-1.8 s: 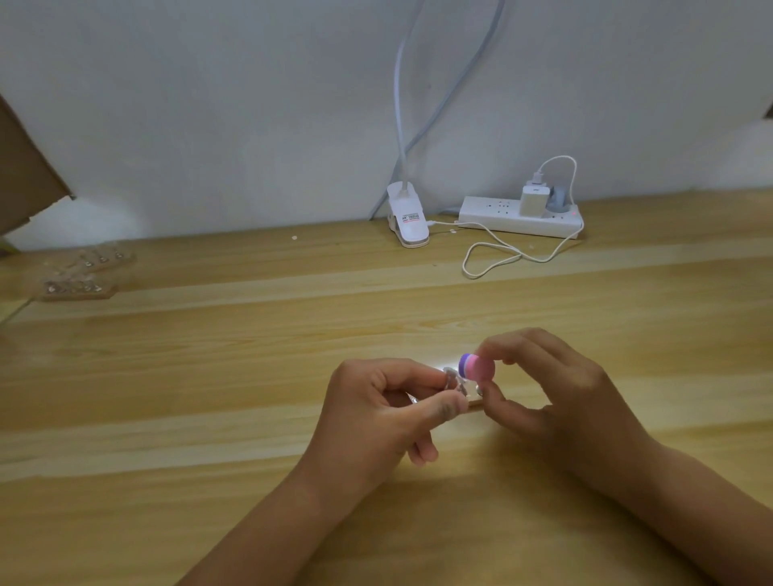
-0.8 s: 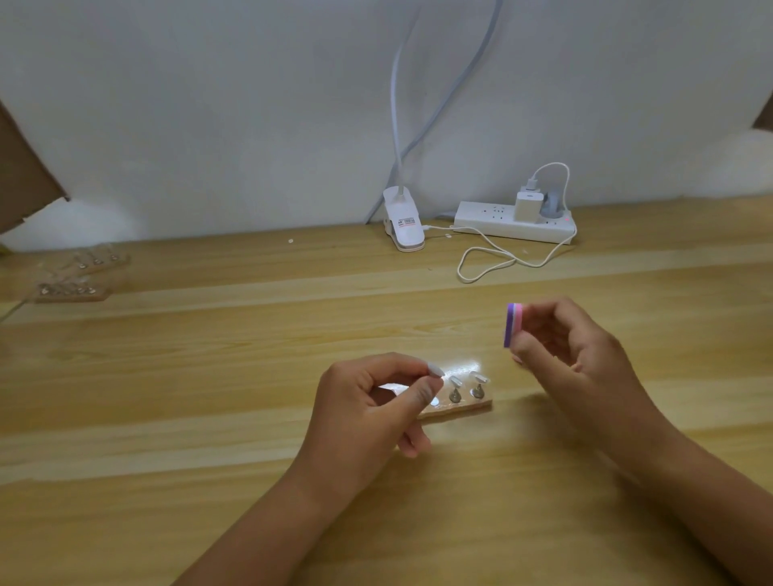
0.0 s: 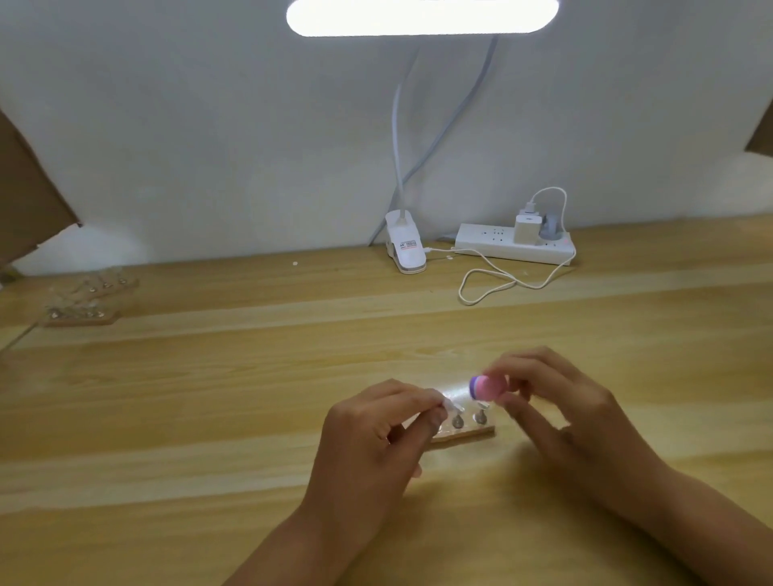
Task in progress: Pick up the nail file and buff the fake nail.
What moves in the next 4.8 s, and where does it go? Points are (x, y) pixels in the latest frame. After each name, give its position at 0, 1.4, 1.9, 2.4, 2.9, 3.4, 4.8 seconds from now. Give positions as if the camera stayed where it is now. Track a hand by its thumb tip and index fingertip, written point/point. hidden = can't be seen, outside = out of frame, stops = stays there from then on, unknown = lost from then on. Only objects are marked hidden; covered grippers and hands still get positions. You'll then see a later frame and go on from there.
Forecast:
pink and purple nail buffer: (487, 388) (488, 394) (468, 416) (456, 443) (480, 397) (453, 436) (482, 390)
fake nail on metal peg: (444, 405) (454, 411) (444, 426) (442, 420) (441, 423) hidden (456, 411)
left hand: (439, 411)/(453, 402) (446, 413)/(460, 437) (439, 422)/(435, 463) (443, 424)/(439, 454) (436, 425)/(427, 453) (446, 421)/(443, 451) (454, 426)/(459, 419)
right hand: (501, 392)/(487, 377) (511, 394)/(489, 373) (488, 413)/(468, 393) (481, 426)/(463, 404) (497, 396)/(481, 374) (478, 422)/(455, 400) (501, 392)/(478, 371)

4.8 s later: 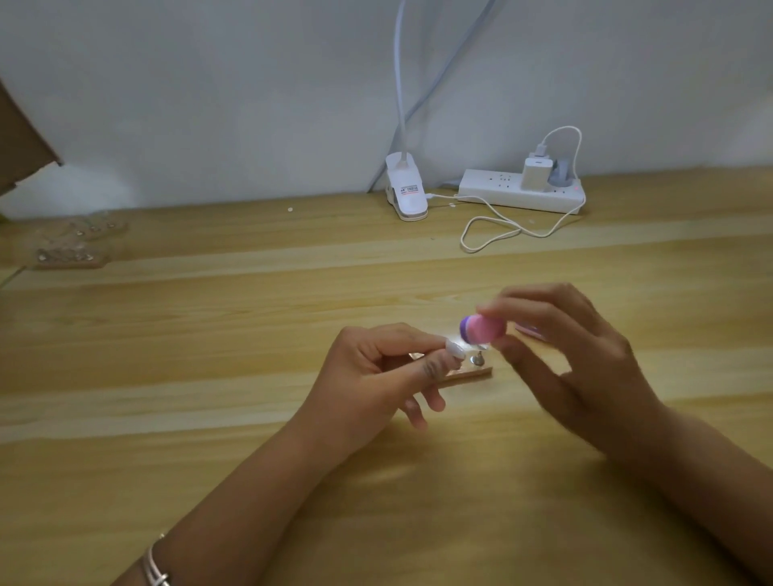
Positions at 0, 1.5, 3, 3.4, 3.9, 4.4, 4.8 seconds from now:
pink and purple nail buffer: (482, 329) (479, 320) (473, 314) (467, 321) (464, 324) (458, 332) (459, 337)
fake nail on metal peg: (454, 349) (449, 348) (435, 345) (440, 356) (436, 363) stops
left hand: (452, 363)/(456, 357) (439, 353)/(452, 353) (439, 348)/(445, 346) (446, 358)/(451, 356) (444, 375)/(434, 359) (441, 359)/(441, 361) (434, 374)/(418, 350)
right hand: (501, 330)/(479, 309) (500, 318)/(483, 300) (492, 320)/(479, 300) (488, 323)/(474, 305) (482, 328)/(471, 309) (473, 337)/(459, 321) (474, 338)/(459, 325)

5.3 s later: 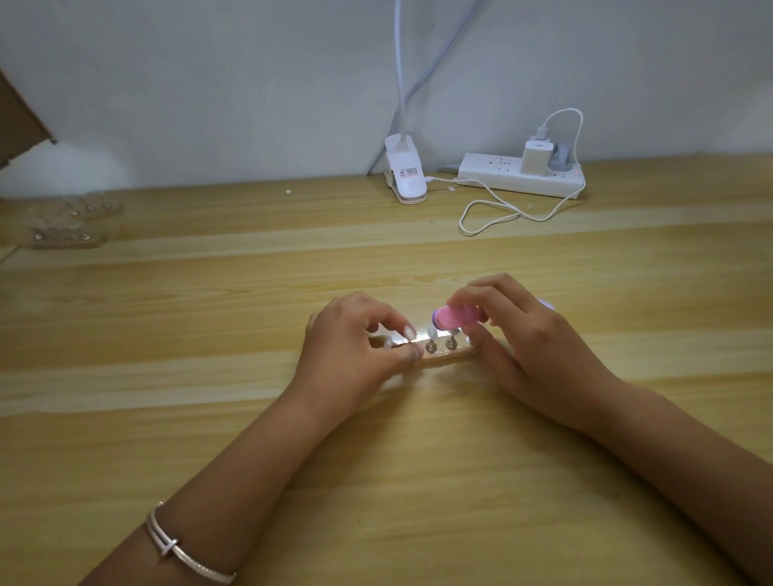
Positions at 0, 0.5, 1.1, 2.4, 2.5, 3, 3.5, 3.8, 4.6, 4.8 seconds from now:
pink and purple nail buffer: (455, 317) (455, 314) (454, 311) (453, 310) (453, 310) (476, 290) (460, 311) (457, 320) (455, 327) (457, 320)
fake nail on metal peg: (452, 340) (452, 340) (452, 340) (452, 340) (443, 340) (435, 325) (431, 317) (437, 325) hidden hidden
left hand: (430, 349)/(419, 337) (454, 355)/(435, 333) (428, 355)/(421, 348) (445, 360)/(438, 336) (456, 352)/(448, 335) (433, 327)/(432, 324) (436, 326)/(440, 316) (430, 320)/(445, 328) (436, 329)/(445, 340) (436, 327)/(446, 339)
right hand: (472, 315)/(456, 304) (467, 317)/(454, 308) (462, 321)/(455, 310) (461, 321)/(451, 309) (460, 321)/(452, 308) (478, 291)/(470, 286) (478, 314)/(459, 296) (480, 316)/(454, 301) (484, 318)/(455, 302) (485, 312)/(459, 297)

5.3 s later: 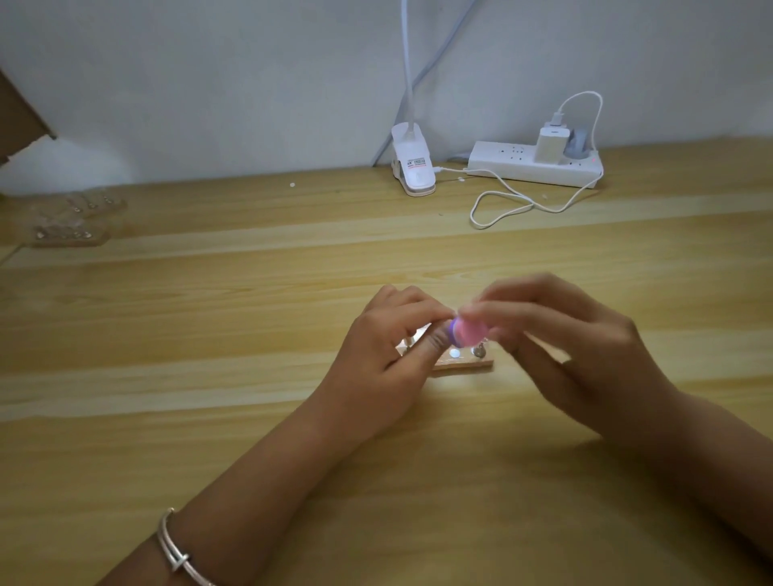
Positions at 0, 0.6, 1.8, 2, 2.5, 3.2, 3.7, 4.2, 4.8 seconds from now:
pink and purple nail buffer: (467, 331) (487, 307) (480, 329) (465, 346) (472, 337) (476, 340) (491, 321) (485, 324) (483, 321)
fake nail on metal peg: hidden (454, 317) (462, 325) hidden hidden hidden (466, 333) (457, 334) (451, 336)
left hand: (455, 323)/(473, 335) (447, 315)/(465, 335) (458, 323)/(474, 353) (459, 327)/(465, 365) (456, 329)/(459, 367) (457, 329)/(458, 371) (455, 331)/(457, 373) (453, 332)/(450, 368) (449, 337)/(438, 365)
right hand: (500, 320)/(469, 304) (511, 303)/(491, 286) (504, 319)/(481, 300) (494, 330)/(470, 311) (501, 322)/(475, 306) (502, 322)/(476, 309) (515, 314)/(492, 295) (507, 318)/(490, 293) (502, 319)/(484, 297)

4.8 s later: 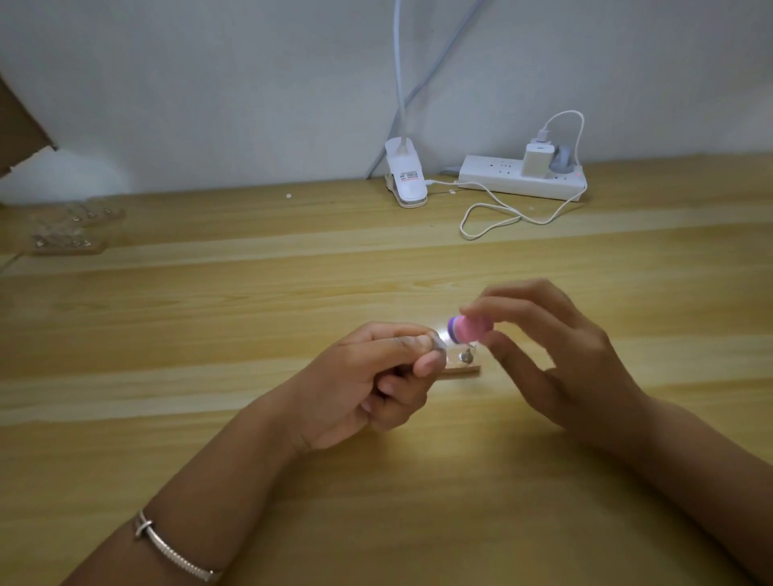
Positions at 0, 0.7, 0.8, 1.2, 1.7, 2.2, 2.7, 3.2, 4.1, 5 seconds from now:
pink and purple nail buffer: (469, 327) (476, 306) (464, 325) (451, 342) (469, 312) (466, 316) (466, 325) (477, 308) (454, 340) (455, 340)
left hand: (435, 342)/(424, 369) (432, 326)/(434, 364) (436, 327)/(438, 366) (441, 338)/(439, 374) (445, 332)/(450, 355) (439, 338)/(452, 358) (444, 340)/(460, 348) (440, 334)/(452, 345) (439, 337)/(456, 330) (438, 338)/(454, 336)
right hand: (487, 326)/(469, 305) (486, 314)/(478, 291) (475, 327)/(464, 305) (468, 344)/(452, 315) (480, 323)/(474, 299) (481, 323)/(471, 302) (493, 321)/(468, 301) (501, 307)/(483, 283) (446, 353)/(458, 319) (452, 354)/(464, 335)

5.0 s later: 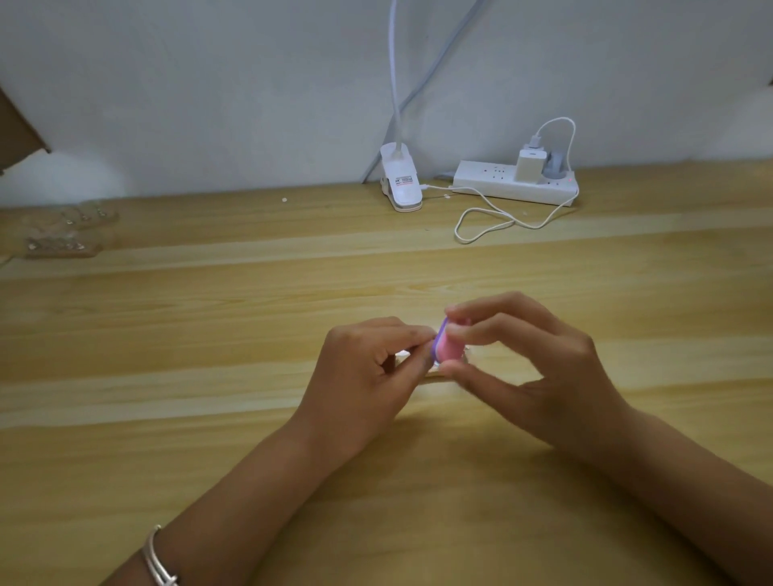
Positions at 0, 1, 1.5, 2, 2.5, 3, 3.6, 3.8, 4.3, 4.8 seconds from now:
pink and purple nail buffer: (449, 342) (446, 350) (459, 335) (443, 350) (442, 358) (451, 347) (464, 332) (456, 341) (449, 349) (448, 351)
left hand: (433, 340)/(449, 338) (434, 339)/(451, 335) (427, 336)/(441, 340) (431, 331)/(450, 323) (428, 335)/(449, 332) (427, 331)/(446, 354) (426, 331)/(438, 360) (429, 332)/(444, 365) (432, 340)/(444, 379) (426, 338)/(432, 379)
right hand: (446, 356)/(458, 337) (444, 362)/(456, 344) (458, 350)/(465, 335) (446, 363)/(450, 345) (443, 365)/(450, 349) (448, 358)/(462, 343) (463, 345)/(473, 326) (455, 358)/(470, 337) (451, 362)/(463, 345) (449, 363)/(462, 349)

